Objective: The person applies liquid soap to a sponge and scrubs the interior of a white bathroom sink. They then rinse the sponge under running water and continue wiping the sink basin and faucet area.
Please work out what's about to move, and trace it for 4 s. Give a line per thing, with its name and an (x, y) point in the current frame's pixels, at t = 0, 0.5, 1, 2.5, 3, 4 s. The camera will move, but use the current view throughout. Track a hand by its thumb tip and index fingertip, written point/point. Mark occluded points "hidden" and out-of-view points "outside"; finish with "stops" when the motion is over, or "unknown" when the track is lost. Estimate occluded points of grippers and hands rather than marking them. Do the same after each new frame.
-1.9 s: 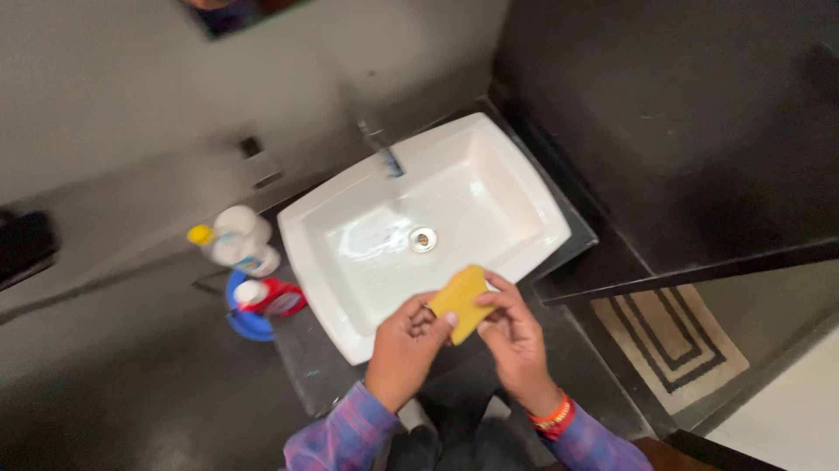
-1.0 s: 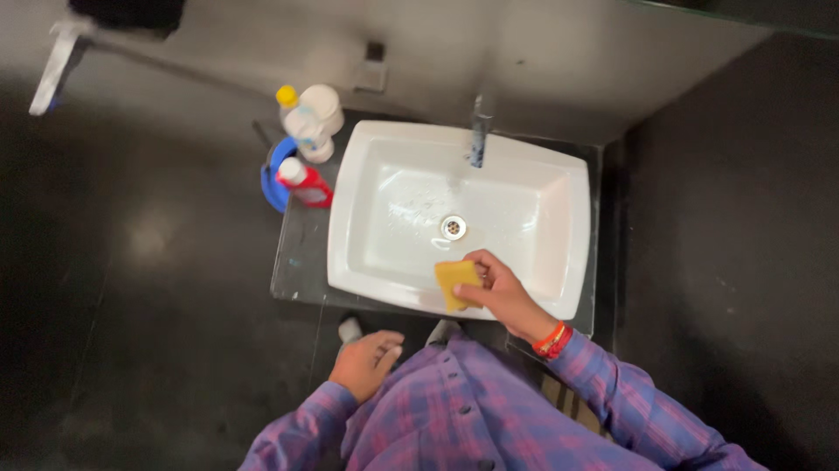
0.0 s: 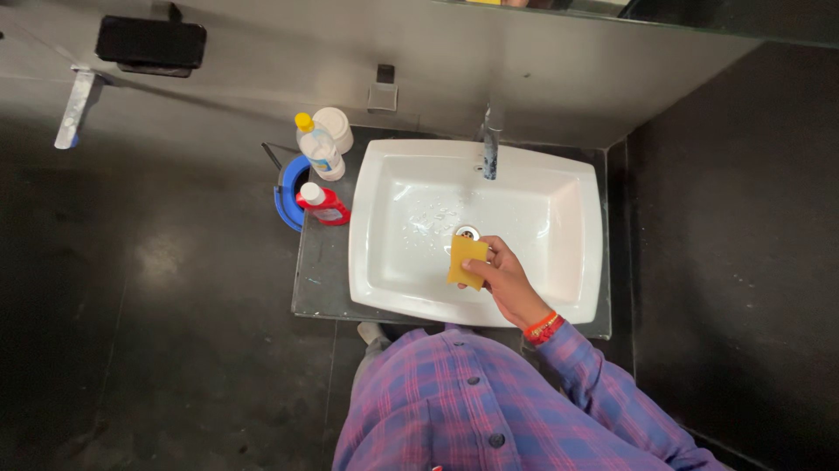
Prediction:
yellow and orange sponge: (468, 262) (434, 228) (406, 213) hidden (581, 189) (567, 191)
red cleaner bottle: (326, 207) (326, 207) (323, 204) (524, 210) (559, 215) (542, 215)
white bottle cap: (312, 194) (312, 194) (309, 193) (551, 173) (588, 181) (575, 181)
left hand: (345, 405)/(345, 411) (334, 219)/(300, 192) (327, 211)/(310, 186) (535, 189)/(550, 156) (571, 196)/(570, 165) (564, 210)/(545, 163)
right hand: (468, 261)/(470, 245) (436, 228)/(434, 203) (410, 210)/(422, 181) (501, 221)/(519, 183) (536, 229)/(549, 189) (524, 229)/(540, 189)

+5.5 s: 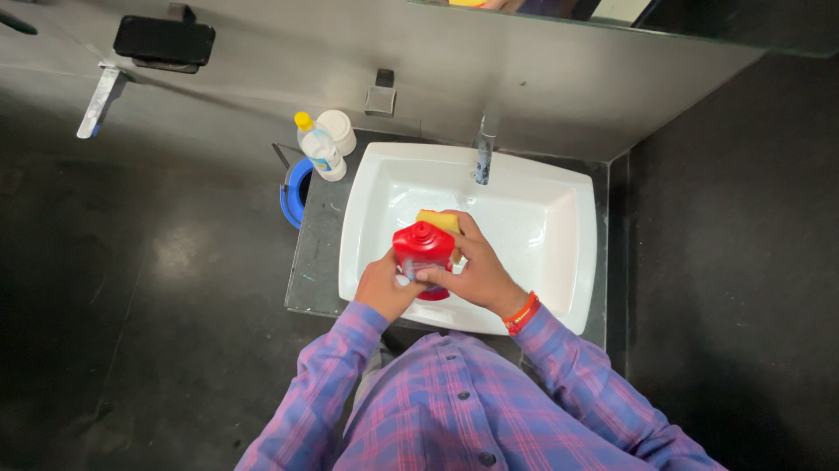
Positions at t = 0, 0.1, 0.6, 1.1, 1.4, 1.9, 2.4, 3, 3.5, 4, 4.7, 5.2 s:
yellow and orange sponge: (440, 224) (448, 226) (465, 221) (462, 223) (462, 224) (463, 226) (447, 232) (429, 236) (424, 237) (426, 236) (428, 235) (428, 225)
red cleaner bottle: (425, 259) (415, 261) (406, 269) (410, 275) (410, 278) (410, 280) (391, 288) (360, 289) (357, 276) (362, 268) (380, 260) (379, 257)
left hand: (432, 278)/(415, 249) (428, 274)/(411, 249) (403, 275)/(395, 257) (406, 283)/(398, 265) (406, 285)/(396, 268) (406, 283)/(396, 269) (398, 286)/(384, 277) (372, 285)/(354, 285) (371, 273)/(345, 270) (369, 269)/(346, 261) (383, 262)/(360, 257) (376, 267)/(364, 245)
right hand: (423, 279)/(424, 230) (434, 263)/(432, 222) (471, 228)/(487, 188) (470, 223)/(470, 200) (470, 222)/(470, 201) (471, 224)/(471, 204) (454, 231)/(454, 211) (434, 238)/(436, 217) (430, 239)/(432, 217) (433, 239)/(433, 217) (436, 237)/(436, 215) (443, 224)/(429, 210)

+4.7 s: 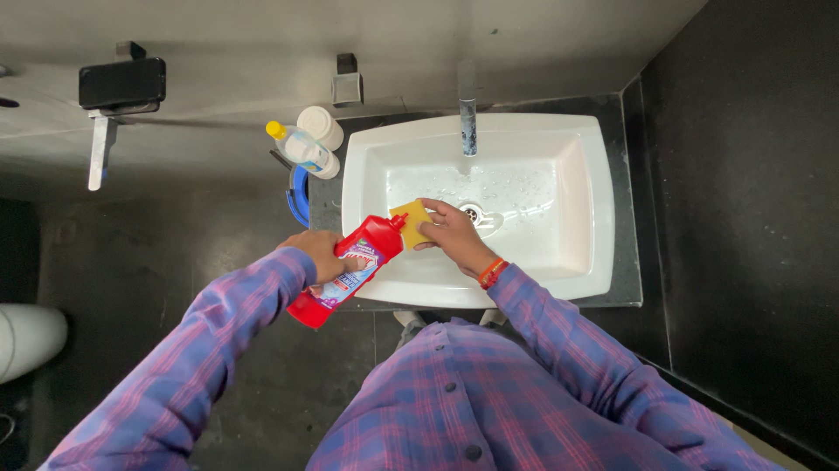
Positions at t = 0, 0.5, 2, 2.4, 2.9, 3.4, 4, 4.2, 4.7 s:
yellow and orange sponge: (413, 224) (408, 215) (355, 227) (358, 225) (362, 233) (373, 239) stops
red cleaner bottle: (347, 270) (349, 266) (306, 246) (303, 249) (303, 249) (303, 249) (300, 249) (304, 247) (306, 247)
white bottle cap: hidden hidden hidden hidden (271, 270) (297, 241) stops
left hand: (365, 265)/(345, 261) (360, 270)/(348, 248) (329, 249)/(311, 242) (316, 262)/(298, 272) (281, 262)/(266, 257) (312, 244)/(290, 225) (308, 248)/(276, 229) (298, 248)/(271, 229) (288, 245)/(281, 234)
right hand: (420, 225)/(419, 200) (421, 211)/(408, 198) (362, 227)/(360, 206) (366, 225)/(364, 205) (368, 232)/(367, 211) (378, 239)/(378, 218) (376, 240)/(375, 218) (378, 241)/(377, 219) (381, 243)/(381, 221)

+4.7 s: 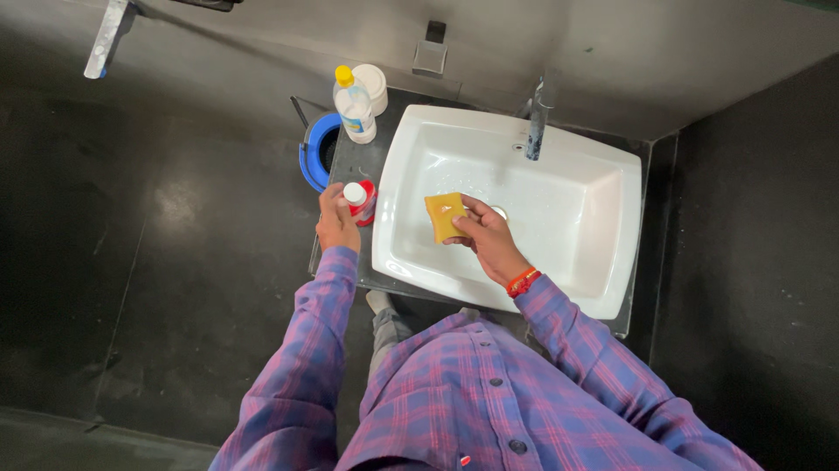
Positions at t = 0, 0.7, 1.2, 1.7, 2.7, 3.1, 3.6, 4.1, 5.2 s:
yellow and orange sponge: (447, 217) (453, 216) (460, 220) (464, 219) (506, 211) (521, 196) (456, 189) (520, 212) (447, 184)
red cleaner bottle: (362, 204) (359, 201) (355, 186) stops
white bottle cap: (354, 194) (352, 190) (346, 176) stops
left hand: (347, 198)/(339, 184) (357, 196)/(341, 181) (350, 184)/(336, 169) (356, 196)/(330, 174) (413, 273)/(420, 263) (435, 284)/(442, 275) (398, 289)/(404, 279) (376, 274)/(382, 264) (370, 274)/(376, 265)
right hand: (459, 218)/(455, 197) (465, 219)/(460, 198) (472, 222)/(470, 202) (477, 223)/(475, 208) (511, 217)/(516, 213) (520, 211)/(530, 205) (454, 205)/(461, 192) (512, 227)/(523, 221) (456, 193)/(451, 187)

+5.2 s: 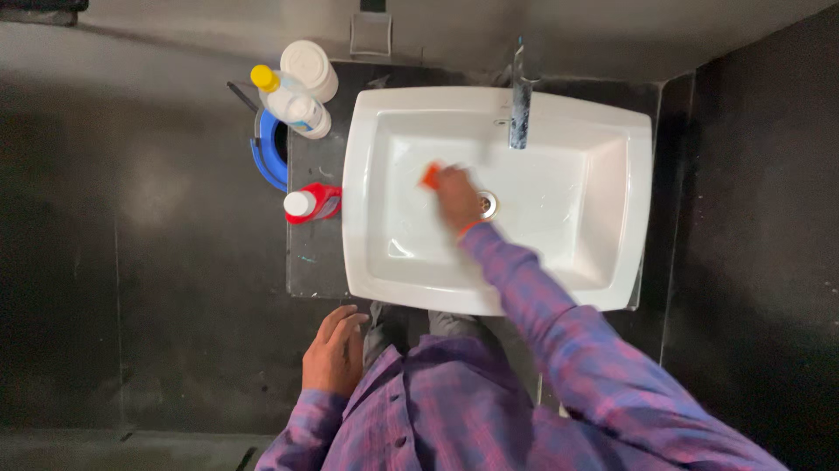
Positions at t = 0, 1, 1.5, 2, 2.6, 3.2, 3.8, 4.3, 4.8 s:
yellow and orange sponge: (434, 178) (463, 160) (432, 193) (554, 201) (402, 199) (399, 191) (478, 271) (458, 248) (461, 254)
left hand: (356, 330)/(361, 318) (378, 302)/(384, 290) (371, 311)/(374, 300) (377, 310)/(381, 298) (372, 322)/(376, 309) (350, 336)/(353, 324) (382, 323)/(386, 311) (379, 329)/(382, 318) (403, 320)/(407, 309)
right hand: (445, 187)/(439, 180) (459, 174)/(467, 162) (443, 200)/(437, 193) (557, 212)/(557, 206) (412, 209)/(407, 200) (410, 201)/(403, 193) (479, 275)/(476, 268) (466, 256)/(458, 243) (468, 261)/(462, 251)

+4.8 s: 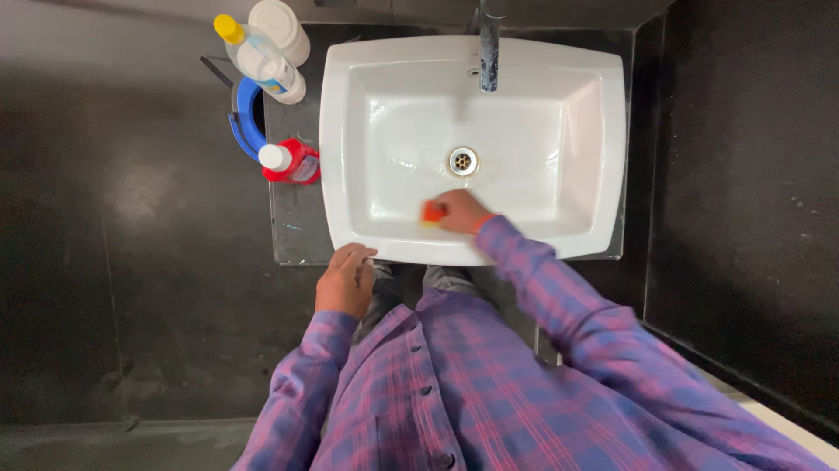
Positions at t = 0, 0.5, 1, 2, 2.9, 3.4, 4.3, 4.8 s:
yellow and orange sponge: (434, 213) (521, 218) (443, 230) (510, 246) (526, 234) (572, 232) (580, 190) (563, 201)
left hand: (369, 263)/(372, 252) (379, 268)/(382, 256) (380, 268)/(384, 260) (333, 283)/(340, 277) (344, 274)/(349, 268) (416, 261)/(423, 255) (480, 267)/(483, 256) (484, 270)/(487, 259)
right hand: (440, 219)/(435, 211) (531, 218)/(517, 214) (453, 233)/(447, 229) (504, 255)/(511, 247) (520, 246)/(525, 240) (569, 245)/(574, 235) (584, 182)/(586, 180) (572, 204)/(572, 204)

